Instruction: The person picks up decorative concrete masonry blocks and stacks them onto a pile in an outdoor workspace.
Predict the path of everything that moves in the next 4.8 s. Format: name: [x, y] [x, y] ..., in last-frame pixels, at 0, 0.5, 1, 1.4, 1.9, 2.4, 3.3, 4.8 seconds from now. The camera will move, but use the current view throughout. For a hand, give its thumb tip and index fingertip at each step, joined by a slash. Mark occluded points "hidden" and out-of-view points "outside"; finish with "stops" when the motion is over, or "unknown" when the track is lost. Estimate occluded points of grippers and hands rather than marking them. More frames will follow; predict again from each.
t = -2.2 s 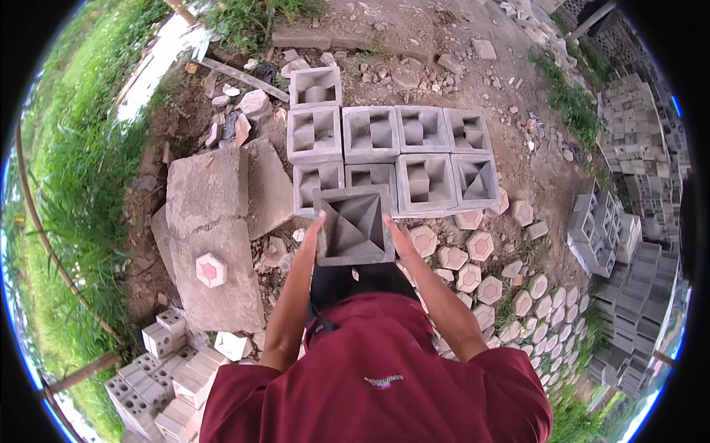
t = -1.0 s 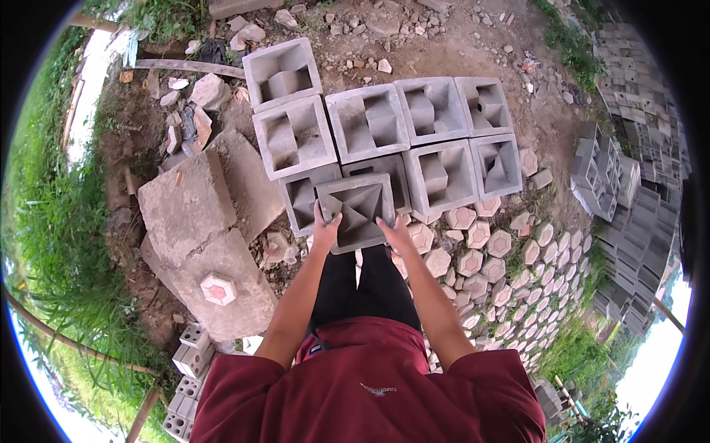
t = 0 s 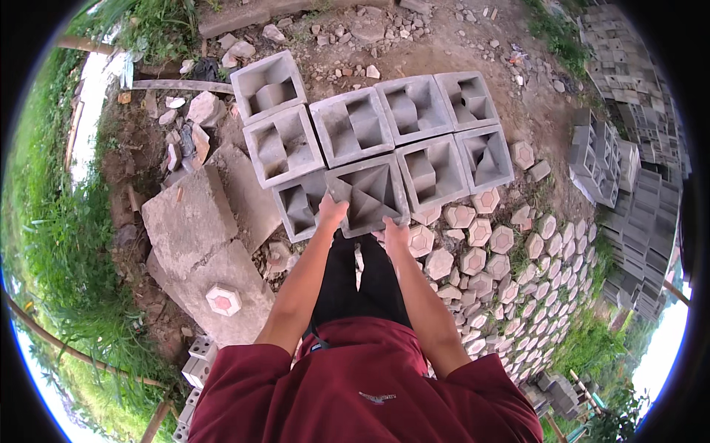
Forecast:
left hand: [346, 202]/[336, 189] [350, 200]/[340, 192] [352, 198]/[340, 198] [349, 190]/[332, 189] [410, 207]/[406, 200] [490, 256]/[485, 256] [579, 197]/[574, 198] [630, 164]/[628, 166]
right hand: [386, 215]/[387, 216] [391, 213]/[396, 212] [391, 215]/[393, 215] [393, 213]/[394, 214] [447, 234]/[449, 233] [495, 289]/[492, 288] [575, 238]/[571, 236] [634, 194]/[631, 194]

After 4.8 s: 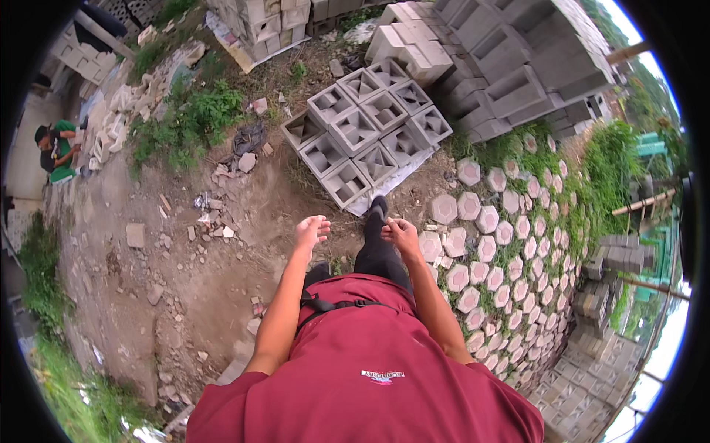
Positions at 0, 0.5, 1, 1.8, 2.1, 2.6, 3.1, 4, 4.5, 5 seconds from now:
gray concrete block with curved insert: [354, 130] [354, 130] [354, 130] [347, 155] [345, 168] [334, 214] [378, 323] [349, 439] outside outside
left hand: [319, 214]/[324, 216] [338, 153]/[337, 162] [333, 139]/[335, 144] [329, 169]/[339, 167] [327, 186]/[338, 182] [327, 243]/[334, 226] [373, 355]/[363, 334] [364, 441]/[355, 432] outside outside
right hand: [389, 218]/[386, 222] [375, 155]/[382, 157] [349, 130]/[356, 123] [347, 153]/[355, 146] [357, 171]/[350, 156] [338, 166]/[333, 173] [339, 279]/[345, 289] [311, 419]/[320, 419] outside outside

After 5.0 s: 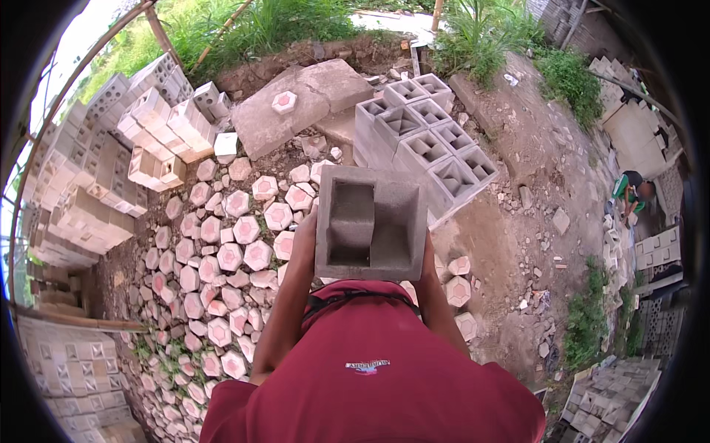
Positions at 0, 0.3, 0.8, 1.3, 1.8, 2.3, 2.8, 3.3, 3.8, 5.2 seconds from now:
gray concrete block with curved insert: [372, 223] [346, 175] [330, 89] [342, 82] [359, 95] [372, 100] [375, 99] [375, 102] [382, 107] [382, 83]
left hand: [317, 207]/[334, 212] [298, 157]/[317, 166] [290, 77]/[313, 92] [321, 72]/[333, 86] [352, 85]/[356, 96] [366, 96]/[367, 107] [368, 96]/[370, 107] [369, 97]/[372, 108] [376, 103]/[378, 114] [395, 137]/[393, 144]
right hand: [427, 225]/[406, 218] [397, 184]/[381, 178] [369, 103]/[356, 104] [371, 96]/[361, 100] [377, 109]/[371, 116] [390, 109]/[382, 127] [376, 107]/[379, 118] [364, 107]/[370, 119] [371, 112]/[376, 122] [369, 162]/[368, 174]

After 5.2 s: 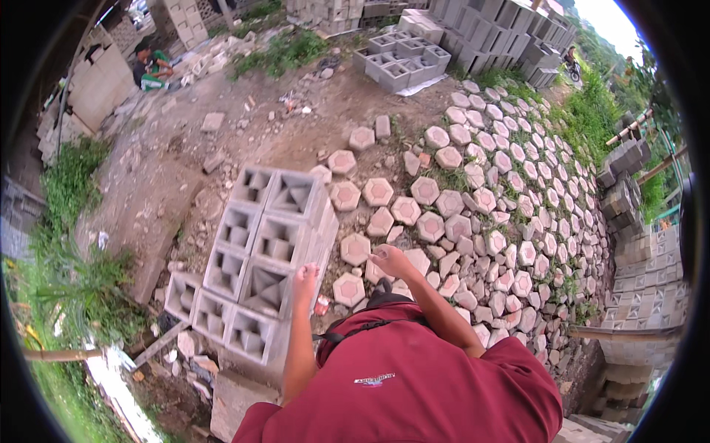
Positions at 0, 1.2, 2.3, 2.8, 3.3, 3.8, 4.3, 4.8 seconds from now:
left hand: [315, 262]/[319, 263] [423, 76]/[426, 82] [461, 39]/[463, 44] [448, 17]/[448, 21] [436, 24]/[437, 29] [432, 46]/[434, 51] [426, 64]/[423, 68] [436, 55]/[438, 58]
right hand: [373, 255]/[379, 252] [452, 91]/[451, 95] [477, 48]/[476, 52] [472, 26]/[471, 29] [466, 24]/[465, 28] [449, 41]/[452, 44] [441, 57]/[441, 63] [447, 47]/[446, 53]

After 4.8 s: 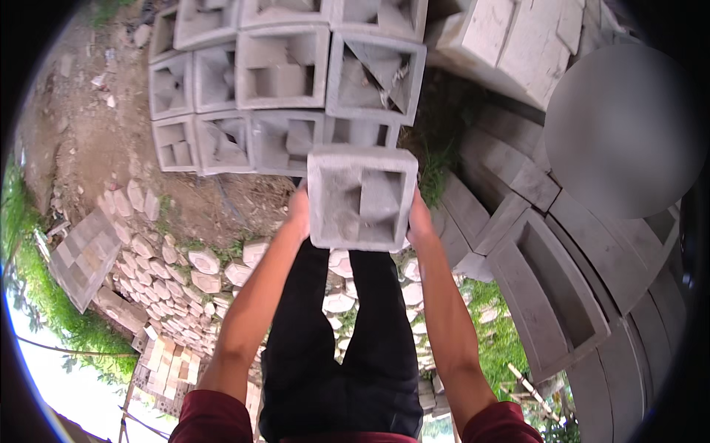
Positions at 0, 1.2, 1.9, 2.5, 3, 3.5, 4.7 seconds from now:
gray concrete block with curved insert: [361, 199] outside outside outside outside outside [355, 438]
left hand: [316, 180]/[332, 180] outside outside outside outside outside [369, 438]/[365, 434]
right hand: [420, 183]/[399, 182] outside/[198, 441] [215, 439]/[225, 435] outside outside outside outside/[348, 438]

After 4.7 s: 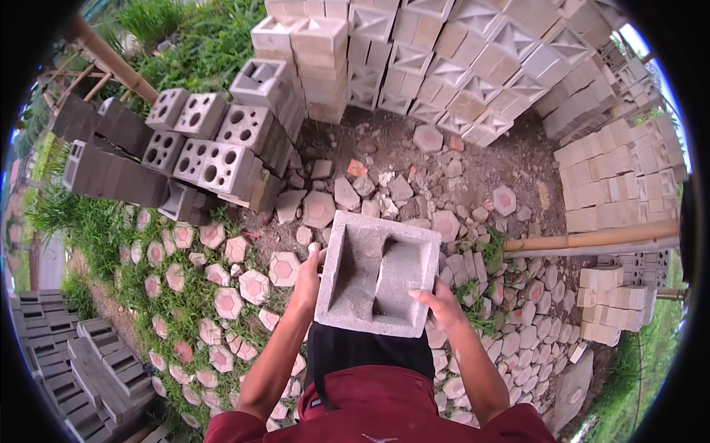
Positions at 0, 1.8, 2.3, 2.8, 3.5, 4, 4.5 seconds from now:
gray concrete block with curved insert: [377, 274] [368, 126] [358, 122] [359, 118] [359, 118] [359, 118] hidden
left hand: [315, 249]/[338, 251] [352, 126]/[351, 130] [343, 124]/[342, 126] [355, 127]/[351, 130] [364, 180]/[365, 180] [377, 279]/[375, 275] [362, 372]/[357, 365]
right hand: [417, 294]/[414, 272] [380, 131]/[380, 133] [368, 125]/[368, 128] [375, 115]/[375, 118] [376, 132]/[376, 136] [354, 236]/[355, 235] [305, 348]/[307, 347]

